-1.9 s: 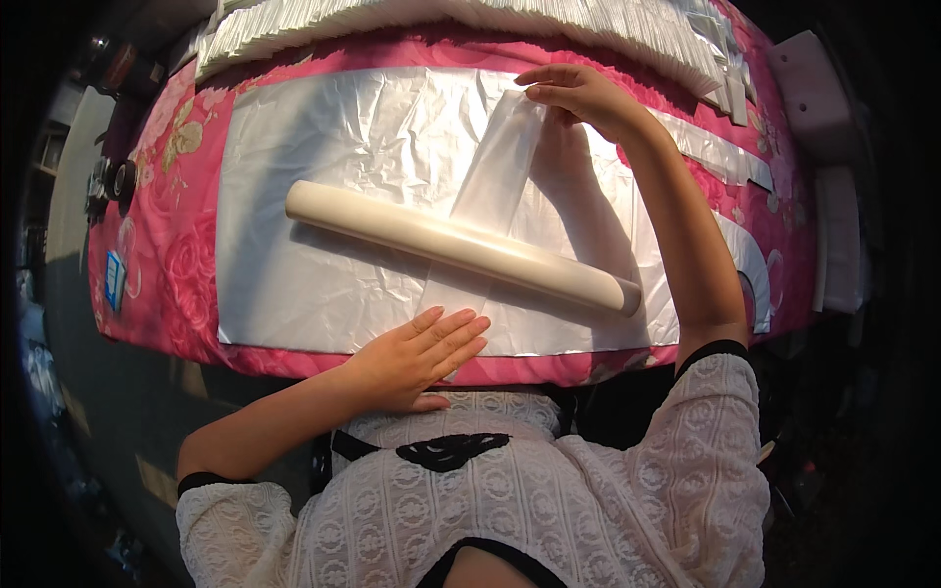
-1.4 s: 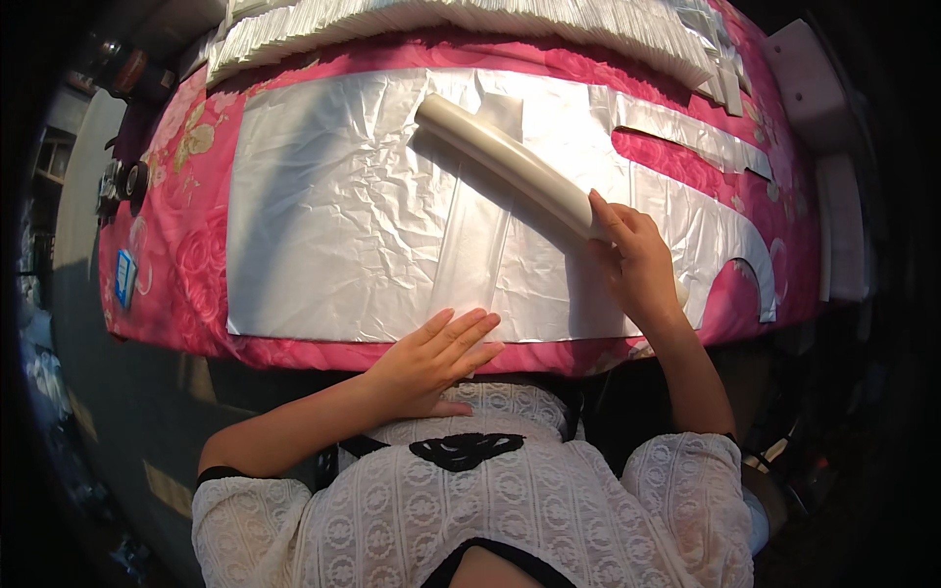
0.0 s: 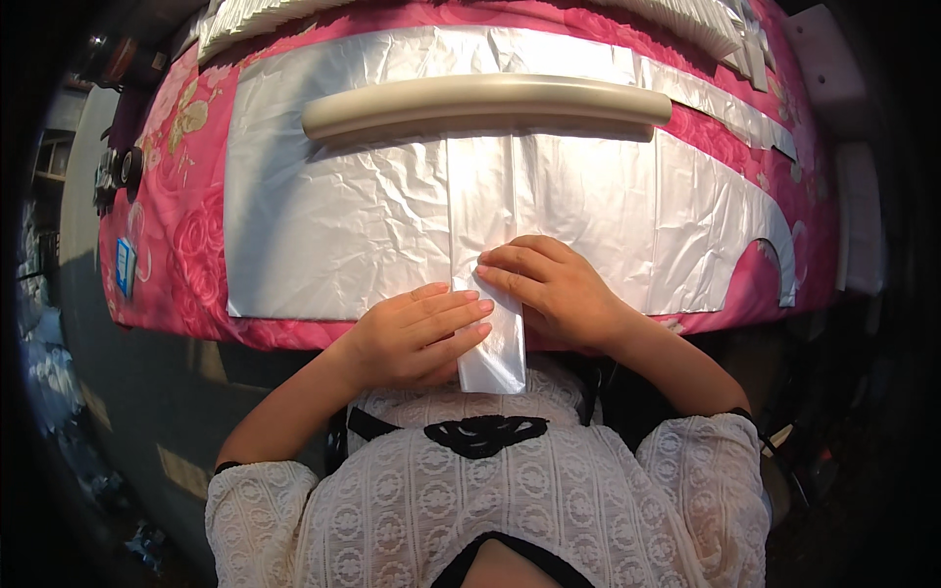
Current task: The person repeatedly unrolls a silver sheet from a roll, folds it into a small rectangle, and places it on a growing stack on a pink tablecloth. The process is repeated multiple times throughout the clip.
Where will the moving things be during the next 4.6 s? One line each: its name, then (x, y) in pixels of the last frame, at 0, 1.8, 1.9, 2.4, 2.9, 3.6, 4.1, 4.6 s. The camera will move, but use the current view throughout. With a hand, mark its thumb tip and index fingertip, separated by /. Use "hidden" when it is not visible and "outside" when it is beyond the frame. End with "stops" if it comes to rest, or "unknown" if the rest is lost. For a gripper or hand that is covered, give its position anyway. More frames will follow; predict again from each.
thin white plastic apron: (487, 250) (484, 256) (483, 250) (475, 215) (479, 208) (485, 212) (398, 345) (763, 100)
left hand: (455, 353)/(482, 322) (472, 351)/(478, 289) (475, 344)/(479, 280) (446, 239)/(411, 182) (522, 277)/(472, 170) (427, 334)/(415, 286) (377, 367)/(372, 352) (444, 316)/(451, 261)
right hand: (520, 301)/(485, 268) (524, 298)/(500, 278) (525, 282)/(507, 264) (507, 221)/(515, 232) (506, 218)/(516, 237) (434, 231)/(432, 168) (360, 377)/(340, 333) (758, 112)/(755, 102)

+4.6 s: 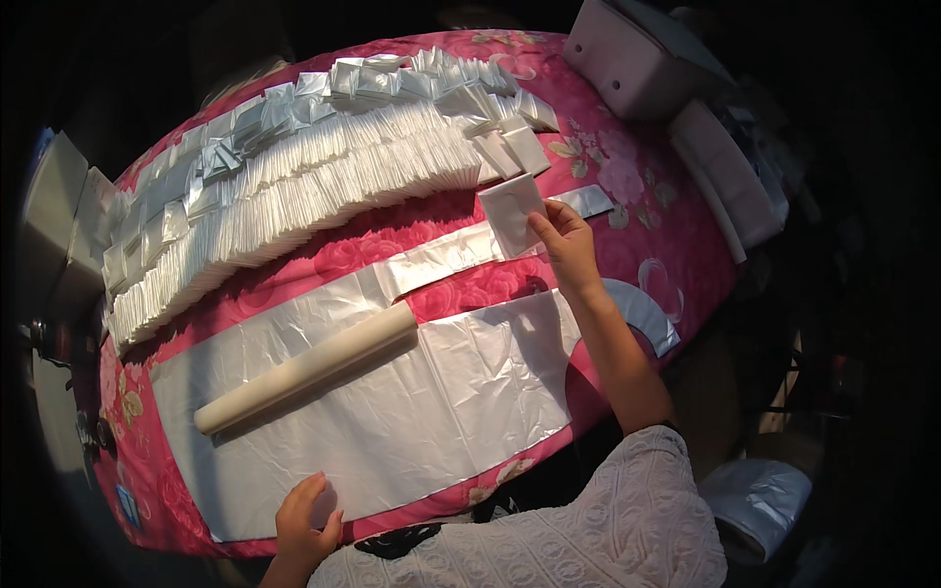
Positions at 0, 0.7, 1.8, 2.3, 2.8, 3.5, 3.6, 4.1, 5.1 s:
white plastic tube: (309, 369) (317, 366) (397, 418) (388, 421) (393, 420) (404, 443) (407, 427) (418, 422) (409, 426)
thin white plastic apron: (513, 215) (518, 159) hidden hidden hidden hidden hidden hidden hidden
thin white plastic apron: (375, 397) (375, 397) (407, 364) (409, 362) (415, 363) (351, 419) (344, 417) (344, 422) (353, 380)
left hand: (338, 517)/(322, 484) (328, 395)/(329, 354) (430, 480)/(434, 459) (423, 477)/(426, 464) (425, 476)/(428, 460) (278, 470)/(281, 468) (249, 468)/(251, 465) (241, 445)/(229, 418) (403, 445)/(383, 400)
right hand: (527, 217)/(525, 205) (431, 413)/(418, 381) (634, 303)/(637, 287) (631, 304)/(635, 296) (637, 302)/(645, 295) (418, 536)/(422, 504) (443, 523)/(467, 491) (447, 526)/(465, 511) (446, 226)/(426, 228)

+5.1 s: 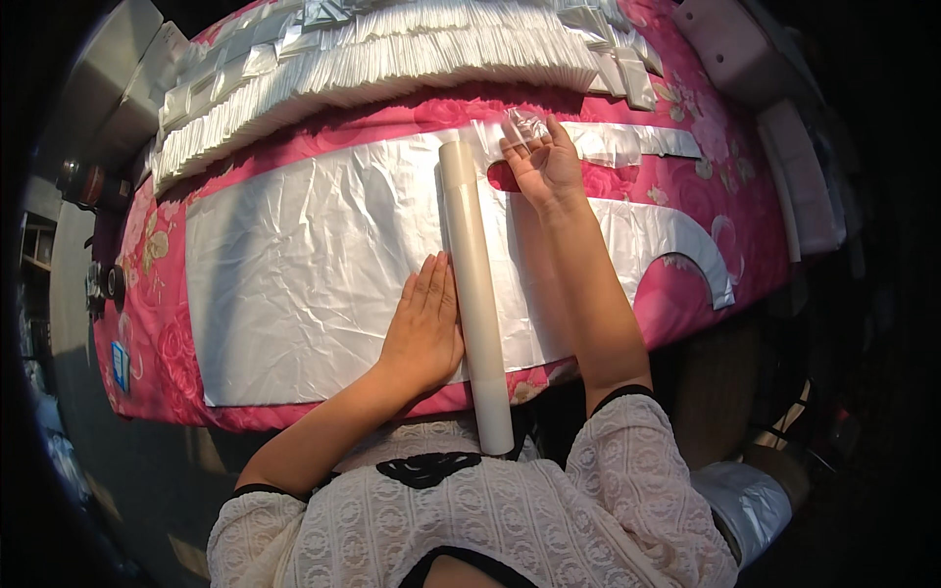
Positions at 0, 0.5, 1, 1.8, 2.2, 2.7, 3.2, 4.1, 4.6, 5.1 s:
white plastic tube: (476, 294) (476, 294) (476, 294) (476, 294) (476, 294) (432, 309) (280, 323) (210, 341) (298, 362) (323, 379)
thin white plastic apron: (419, 243) (404, 240) (335, 268) (342, 277) (363, 268) (316, 288) (264, 313) (221, 325) (308, 335) (322, 355)
left hand: (456, 323)/(450, 267) (464, 319)/(452, 264) (333, 342)/(305, 300) (343, 334)/(309, 279) (291, 335)/(271, 298) (206, 379)/(198, 356) (235, 414)/(230, 391) (232, 453)/(279, 414) (297, 452)/(327, 437) (313, 470)/(331, 453)
right hand: (555, 114)/(532, 113) (364, 88)/(372, 69) (254, 297)/(258, 237) (587, 72)/(498, 62) (711, 176)/(677, 154) (407, 364)/(382, 313) (303, 327)/(269, 292) (177, 284)/(189, 263) (312, 183)/(328, 171) (333, 251)/(346, 255)

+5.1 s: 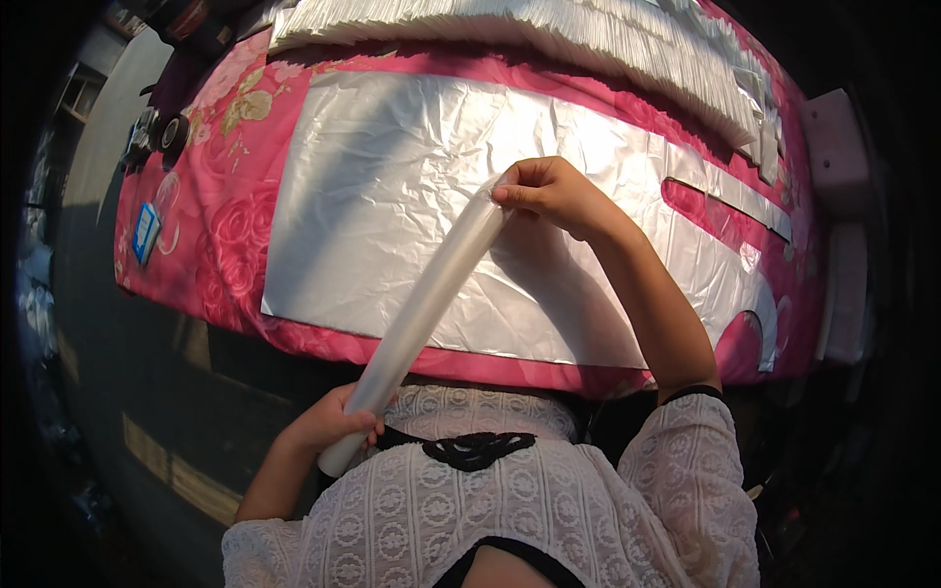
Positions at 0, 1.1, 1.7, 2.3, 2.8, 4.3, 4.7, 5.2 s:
white plastic tube: (416, 319) (522, 275) (548, 266) (538, 269) (550, 137) stops
thin white plastic apron: (431, 294) (522, 222) (506, 244) (505, 233) (500, 253) (511, 232) (515, 217) (507, 300)
left hand: (375, 418)/(389, 401) (476, 374)/(501, 313) (489, 403)/(507, 340) (482, 375)/(508, 349) (464, 386)/(485, 363) (500, 302)/(509, 239) (486, 265)/(513, 225) (483, 348)/(506, 308)
right hand: (496, 190)/(503, 200) (573, 123)/(571, 128) (575, 287)/(565, 240) (553, 283)/(533, 243) (547, 252)/(517, 212) (524, 268)/(542, 225) (540, 248)/(528, 215) (535, 323)/(520, 304)

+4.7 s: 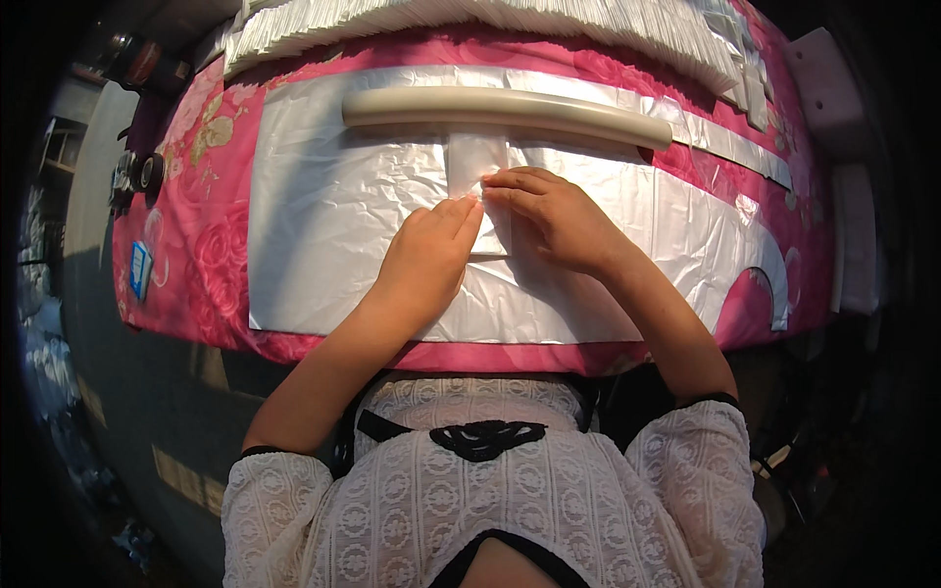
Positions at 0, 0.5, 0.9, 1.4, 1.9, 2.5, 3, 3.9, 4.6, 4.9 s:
white plastic tube: (510, 109) (510, 109) (510, 109) (510, 109) (510, 109) (510, 109) (510, 109) (518, 114) (598, 244) (619, 247)
thin white plastic apron: (479, 198) (481, 285) (471, 240) (475, 241) (472, 241) (362, 371) (652, 154) (759, 112) stops
thin white plastic apron: (404, 198) (404, 198) (404, 198) (404, 198) (404, 198) (404, 198) (404, 198) (404, 198) (613, 206) (635, 216)
left hand: (459, 252)/(479, 207) (464, 337)/(481, 293) (453, 254)/(413, 199) (519, 290)/(468, 195) (494, 304)/(450, 210) (361, 385)/(370, 373) (401, 348)/(400, 311) (502, 139)/(528, 98) (598, 278)/(617, 273) (609, 270)/(635, 269)
right hand: (512, 226)/(494, 194) (516, 306)/(497, 288) (497, 242)/(510, 260) (496, 242)/(510, 258) (508, 295)/(520, 262) (340, 394)/(319, 336) (684, 177)/(677, 169) (733, 205)/(756, 195) (782, 171)/(779, 170) (792, 170)/(793, 167)

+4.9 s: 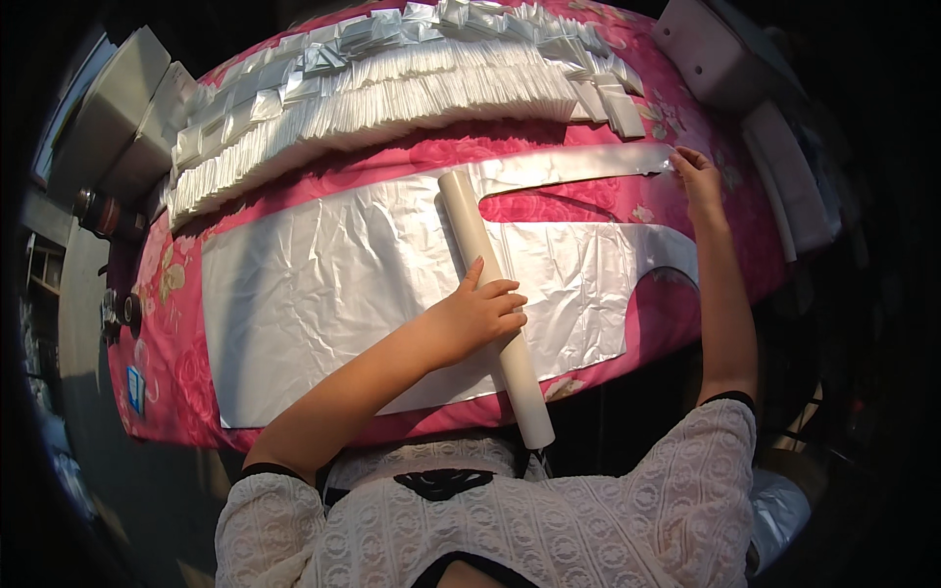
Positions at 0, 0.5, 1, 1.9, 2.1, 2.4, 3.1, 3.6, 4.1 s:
thin white plastic apron: (426, 287) (416, 280) (437, 309) (452, 310) (451, 309) (459, 311) (406, 297) (406, 288) (411, 290)
left hand: (490, 328)/(518, 319) (368, 303)/(386, 293) (230, 329)/(230, 314) (374, 357)/(372, 313) (397, 362)/(398, 316) (409, 370)/(416, 324) (234, 340)/(237, 338) (457, 332)/(457, 286) (468, 334)/(450, 278)
right hand: (671, 153)/(672, 148) (391, 411)/(351, 363) (688, 265)/(692, 252) (702, 265)/(707, 263) (691, 265)/(696, 263) (683, 260)/(689, 259) (501, 425)/(527, 396) (504, 440)/(522, 415) (510, 378)/(502, 316)

